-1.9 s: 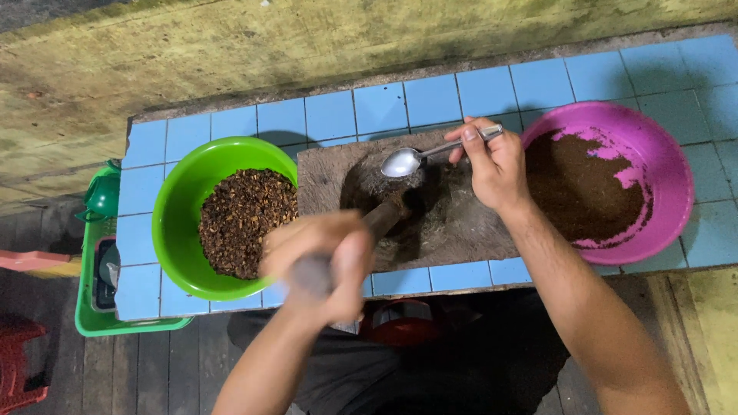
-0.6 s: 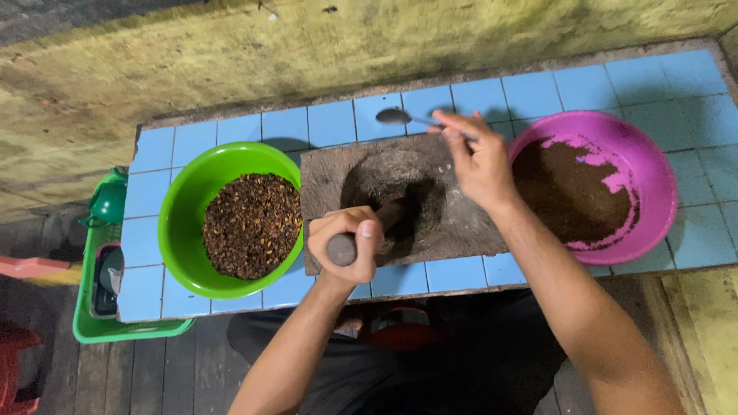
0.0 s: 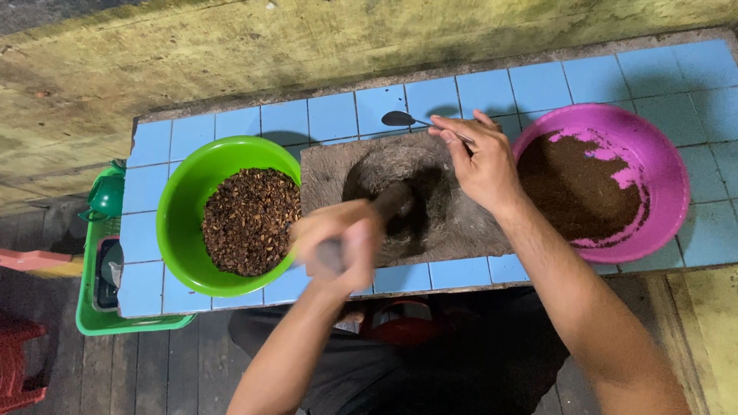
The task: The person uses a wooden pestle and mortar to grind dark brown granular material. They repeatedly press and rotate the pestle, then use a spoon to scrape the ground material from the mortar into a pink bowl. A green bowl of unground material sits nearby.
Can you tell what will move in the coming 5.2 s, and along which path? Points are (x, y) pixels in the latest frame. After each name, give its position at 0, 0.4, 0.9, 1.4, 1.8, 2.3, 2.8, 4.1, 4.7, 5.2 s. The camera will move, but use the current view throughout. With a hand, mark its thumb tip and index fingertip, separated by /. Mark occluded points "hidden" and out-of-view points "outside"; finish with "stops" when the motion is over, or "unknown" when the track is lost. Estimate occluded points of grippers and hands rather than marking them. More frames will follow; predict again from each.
wooden pestle: (371, 217) (382, 230) (381, 223) (382, 228) (367, 234) (383, 226) (354, 226) (384, 226) (359, 239) (380, 228)
left hand: (371, 222)/(368, 255) (383, 213)/(382, 246) (382, 241)/(364, 268) (376, 210)/(373, 247) (346, 250)/(343, 284) (384, 203)/(378, 241) (319, 249)/(314, 277) (403, 222)/(397, 251) (319, 266)/(336, 286) (404, 212)/(393, 245)
right hand: (448, 133)/(433, 120) (451, 136)/(435, 122) (446, 140)/(436, 127) (450, 138)/(436, 127) (448, 135)/(433, 126) (447, 136)/(431, 128) (439, 139)/(431, 124) (447, 137)/(432, 127) (431, 148)/(420, 134) (432, 142)/(418, 135)

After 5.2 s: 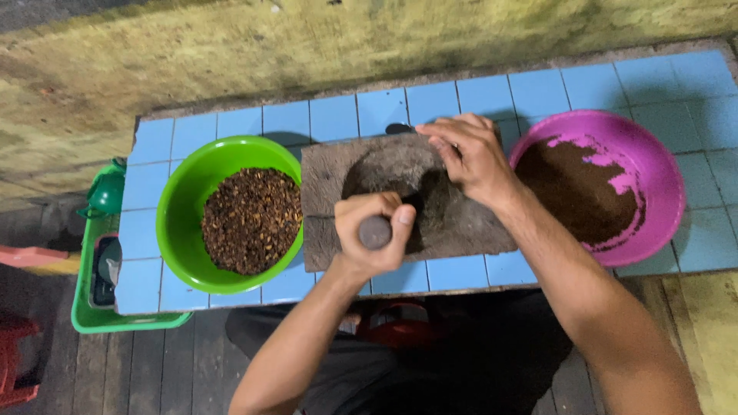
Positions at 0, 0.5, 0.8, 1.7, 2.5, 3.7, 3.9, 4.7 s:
wooden pestle: (383, 221) (353, 207) (379, 214) (371, 221) (375, 224) (377, 223) (380, 229) (369, 226)
left hand: (407, 204)/(395, 238) (348, 225)/(355, 258) (400, 205)/(387, 240) (338, 251)/(340, 269) (350, 269)/(357, 298) (371, 212)/(364, 248) (383, 211)/(377, 250) (362, 205)/(354, 244)
right hand: (433, 141)/(420, 133) (434, 153)/(421, 143) (439, 155)/(427, 147) (438, 158)/(428, 144) (439, 151)/(429, 144) stops

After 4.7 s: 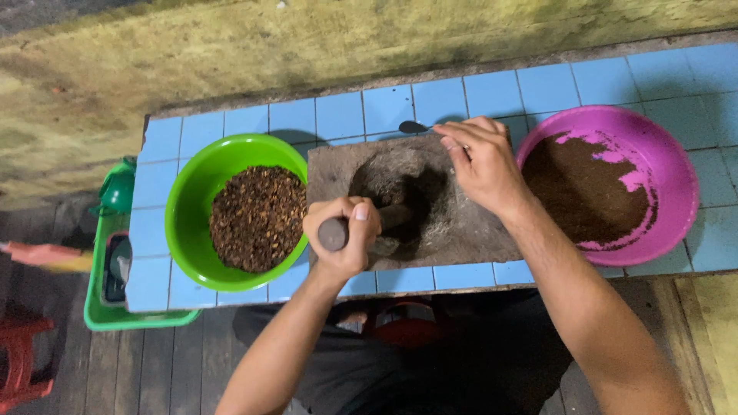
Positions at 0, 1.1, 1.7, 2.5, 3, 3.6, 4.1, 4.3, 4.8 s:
wooden pestle: (374, 221) (401, 213) (358, 233) (359, 234) (385, 228) (363, 224) (380, 238) (369, 241) (394, 226)
left hand: (366, 200)/(358, 240) (427, 193)/(413, 229) (351, 256)/(355, 292) (329, 235)/(337, 272) (392, 207)/(383, 247) (357, 239)/(352, 278) (379, 217)/(375, 255) (347, 258)/(344, 288) (416, 216)/(402, 250)

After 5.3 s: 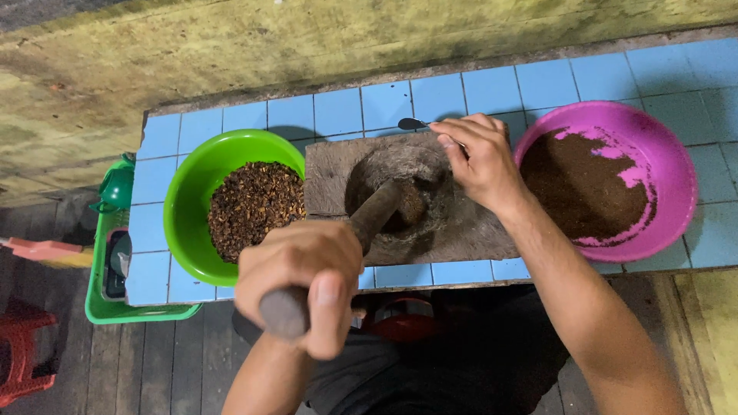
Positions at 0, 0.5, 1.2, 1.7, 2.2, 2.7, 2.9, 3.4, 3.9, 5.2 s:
wooden pestle: (362, 227) (389, 228) (395, 224) (368, 228) (387, 231) (372, 236) (377, 222) (382, 223) (384, 219) (393, 221)
left hand: (346, 259)/(348, 295) (408, 215)/(393, 248) (422, 218)/(406, 248) (354, 225)/(354, 260) (396, 217)/(388, 253) (366, 247)/(358, 278) (372, 272)/(360, 292) (386, 202)/(380, 239) (390, 220)/(377, 261) (405, 203)/(396, 240)

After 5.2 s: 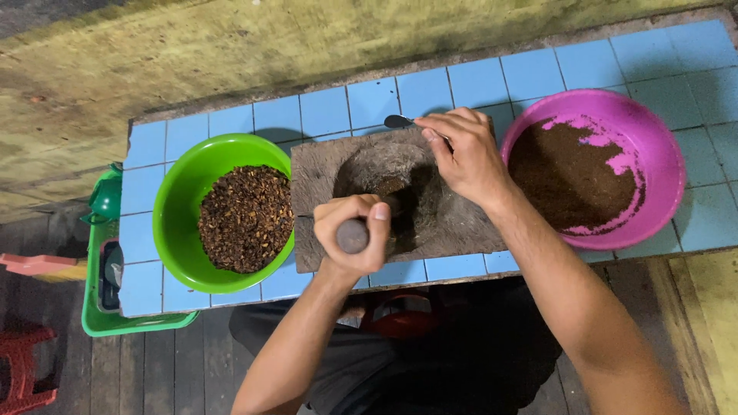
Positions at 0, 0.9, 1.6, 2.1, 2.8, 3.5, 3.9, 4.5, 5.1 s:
wooden pestle: (372, 219) (379, 221) (393, 234) (362, 231) (373, 234) (371, 223) (365, 224) (363, 227) (351, 220)
left hand: (384, 201)/(376, 238) (381, 208)/(374, 246) (418, 235)/(403, 260) (331, 246)/(344, 273) (359, 224)/(365, 257) (376, 200)/(372, 236) (344, 206)/(348, 242) (356, 206)/(359, 241) (344, 237)/(338, 266)

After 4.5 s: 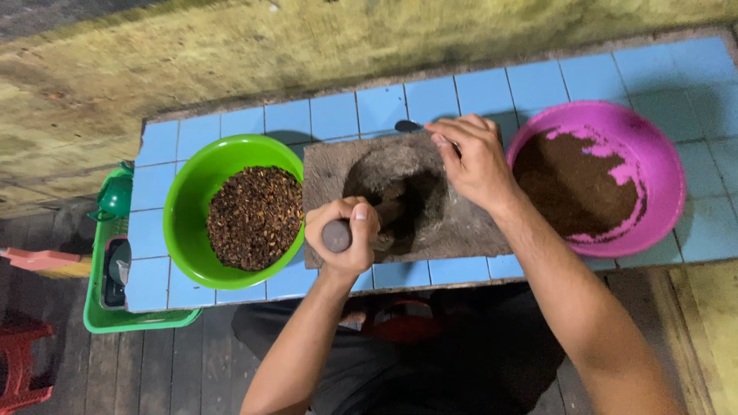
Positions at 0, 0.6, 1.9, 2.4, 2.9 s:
wooden pestle: (371, 219) (361, 208) (316, 221) stops
metal spoon: (430, 130) (428, 128) (448, 192) (442, 204) (441, 217)
left hand: (364, 198)/(366, 233) (355, 224)/(347, 254) (205, 220)/(221, 237) (207, 223)/(221, 240) (210, 226)/(223, 244)
right hand: (437, 134)/(426, 127) (436, 139)/(426, 128) (473, 207)/(455, 194) (483, 227)/(456, 204) (477, 239)/(455, 215)

